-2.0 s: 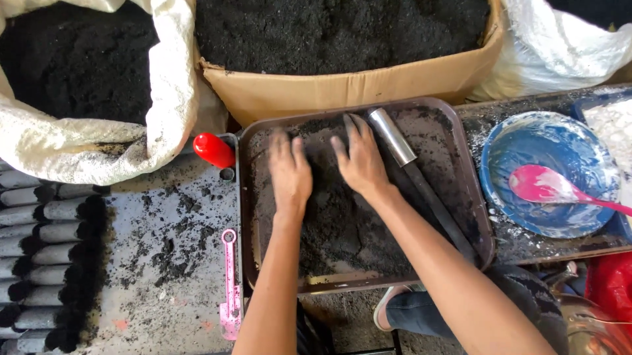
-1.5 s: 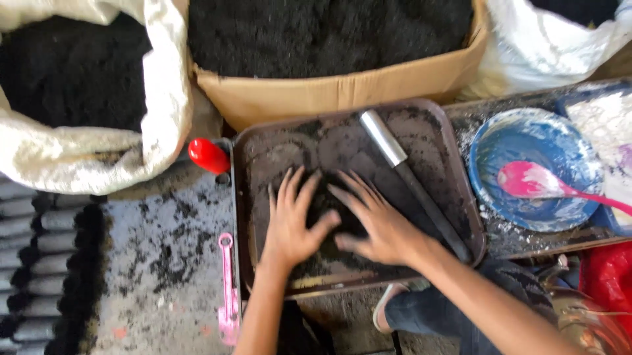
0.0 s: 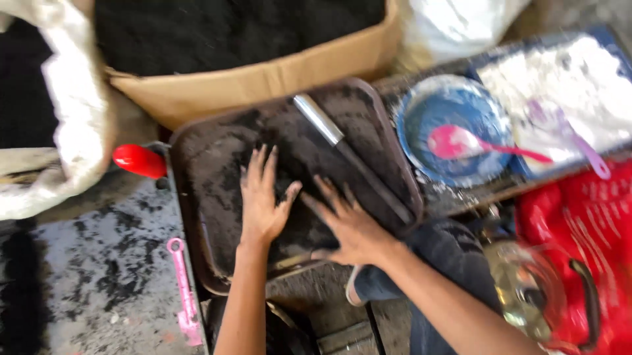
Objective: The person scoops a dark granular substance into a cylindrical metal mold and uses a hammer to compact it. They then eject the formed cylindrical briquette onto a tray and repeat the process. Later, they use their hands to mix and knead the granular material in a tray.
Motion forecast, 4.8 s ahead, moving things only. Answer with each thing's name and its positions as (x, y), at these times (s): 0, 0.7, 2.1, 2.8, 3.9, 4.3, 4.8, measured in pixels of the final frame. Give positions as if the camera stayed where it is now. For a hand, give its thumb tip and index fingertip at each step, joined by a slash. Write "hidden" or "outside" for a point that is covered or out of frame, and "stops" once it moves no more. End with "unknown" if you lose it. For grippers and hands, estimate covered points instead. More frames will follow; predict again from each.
black charcoal mixture: (294, 195) (254, 181) (292, 168) (286, 169) (251, 187) (269, 195) (255, 195)
left hand: (295, 182)/(277, 152) (247, 193)/(227, 171) (315, 186)/(297, 169) (299, 188)/(282, 157) (242, 197)/(231, 177) (245, 196)/(231, 172) (238, 197)/(221, 174)
right hand: (312, 259)/(302, 197) (271, 202)/(259, 180) (319, 166)/(317, 154) (307, 169)/(304, 148) (258, 198)/(249, 183) (296, 233)/(278, 178) (265, 230)/(243, 192)

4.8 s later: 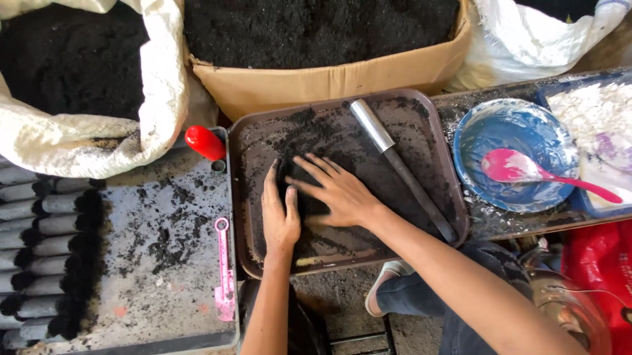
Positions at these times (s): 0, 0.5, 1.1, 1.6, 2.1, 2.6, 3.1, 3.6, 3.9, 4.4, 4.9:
black charcoal mixture: (304, 187) (293, 177) (316, 177) (307, 166) (299, 193) (300, 191) (310, 197) (299, 193) (300, 193) (298, 183) (327, 175)
left hand: (290, 187)/(277, 163) (289, 187)/(279, 164) (290, 183)/(282, 163) (290, 183)/(280, 162) (279, 185)/(271, 162) (295, 186)/(290, 166) (285, 182)/(283, 162) (287, 184)/(283, 161) (287, 185)/(289, 162) (283, 185)/(283, 161) (321, 159)/(274, 137)
right hand: (308, 223)/(293, 183) (304, 194)/(290, 173) (345, 195)/(355, 161) (303, 136)/(307, 115) (296, 214)/(289, 181) (306, 208)/(307, 195) (326, 223)/(327, 181) (302, 222)/(303, 167) (306, 203)/(298, 181) (303, 196)/(295, 185) (371, 194)/(378, 170)

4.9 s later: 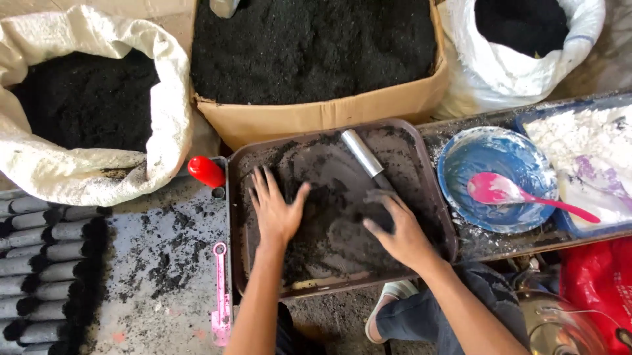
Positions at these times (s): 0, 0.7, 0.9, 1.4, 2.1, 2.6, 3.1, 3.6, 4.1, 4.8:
black charcoal mixture: (318, 202) (338, 203) (328, 205) (334, 198) (328, 194) (346, 198) (339, 198) (315, 220) (301, 209) (315, 205)
left hand: (312, 187)/(269, 168) (343, 221)/(329, 187) (352, 245)/(296, 197) (343, 205)/(337, 197) (334, 210)/(291, 183) (362, 202)/(350, 189) (351, 194)/(343, 197) (304, 227)/(298, 194) (302, 224)/(287, 194) (293, 216)/(279, 196)
right hand: (358, 220)/(365, 197) (362, 201)/(370, 183) (365, 206)/(372, 183) (369, 194)/(370, 185) (365, 194)/(364, 185) (370, 192)/(368, 181) (368, 193)/(369, 181) (320, 256)/(311, 206) (301, 213)/(298, 196) (330, 232)/(338, 193)

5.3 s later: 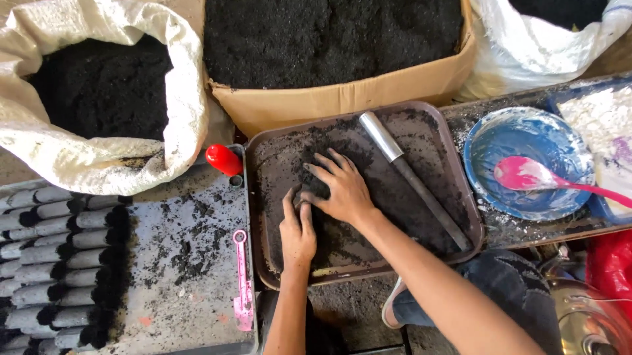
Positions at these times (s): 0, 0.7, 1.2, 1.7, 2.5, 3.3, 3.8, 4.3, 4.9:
black charcoal mixture: (316, 185) (308, 192) (347, 185) (340, 180) (339, 193) (345, 176) (333, 182) (316, 194) (327, 180)
left hand: (303, 204)/(296, 186) (309, 204)/(290, 192) (366, 180)/(325, 136) (352, 174)/(339, 176) (354, 261)/(321, 192) (359, 175)/(351, 168) (325, 213)/(319, 175) (322, 210)/(307, 180) (330, 189)/(299, 166)
right hand: (304, 197)/(307, 166) (307, 199)/(306, 179) (374, 211)/(377, 181) (376, 198)/(381, 181) (362, 217)/(375, 185) (371, 203)/(374, 184) (328, 217)/(336, 149) (319, 202)/(316, 185) (349, 220)/(337, 184)

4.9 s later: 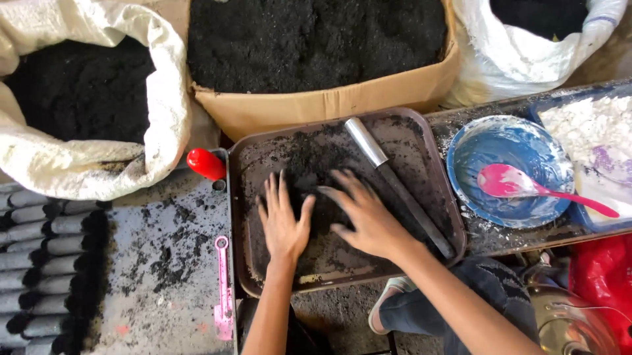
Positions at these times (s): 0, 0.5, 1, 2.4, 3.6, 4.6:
black charcoal mixture: (310, 187) (349, 184) (339, 190) (336, 193) (348, 185) (341, 189)
left hand: (314, 196)/(283, 173) (369, 195)/(352, 162) (353, 198)/(342, 196) (349, 190)/(335, 184) (365, 186)/(352, 178) (320, 151)/(291, 137)
right hand: (331, 228)/(320, 192) (375, 201)/(374, 183) (373, 198)/(372, 184) (378, 192)/(374, 184) (385, 189)/(382, 184) (384, 191)/(380, 185)

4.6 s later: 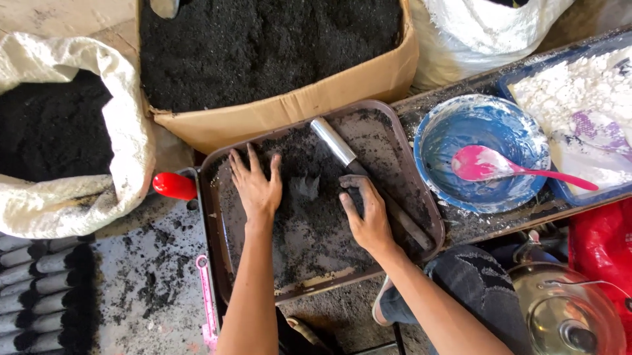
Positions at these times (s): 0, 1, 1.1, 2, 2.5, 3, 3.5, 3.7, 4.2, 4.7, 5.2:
left hand: (279, 157)/(250, 147) (329, 188)/(318, 180) (329, 196)/(312, 176) (319, 184)/(313, 182) (347, 200)/(323, 166) (341, 185)/(329, 179) (326, 219)/(296, 182) (303, 210)/(260, 190) (325, 182)/(309, 190) (325, 184)/(313, 187) (342, 209)/(331, 189)
right hand: (343, 193)/(342, 185) (352, 190)/(345, 188) (350, 190)/(344, 188) (348, 189)/(342, 186) (358, 188)/(349, 186) (362, 189)/(354, 191) (355, 189)/(350, 190) (355, 190)/(350, 191) (352, 190)/(347, 192) (350, 191)/(347, 192) (361, 190)/(353, 189)

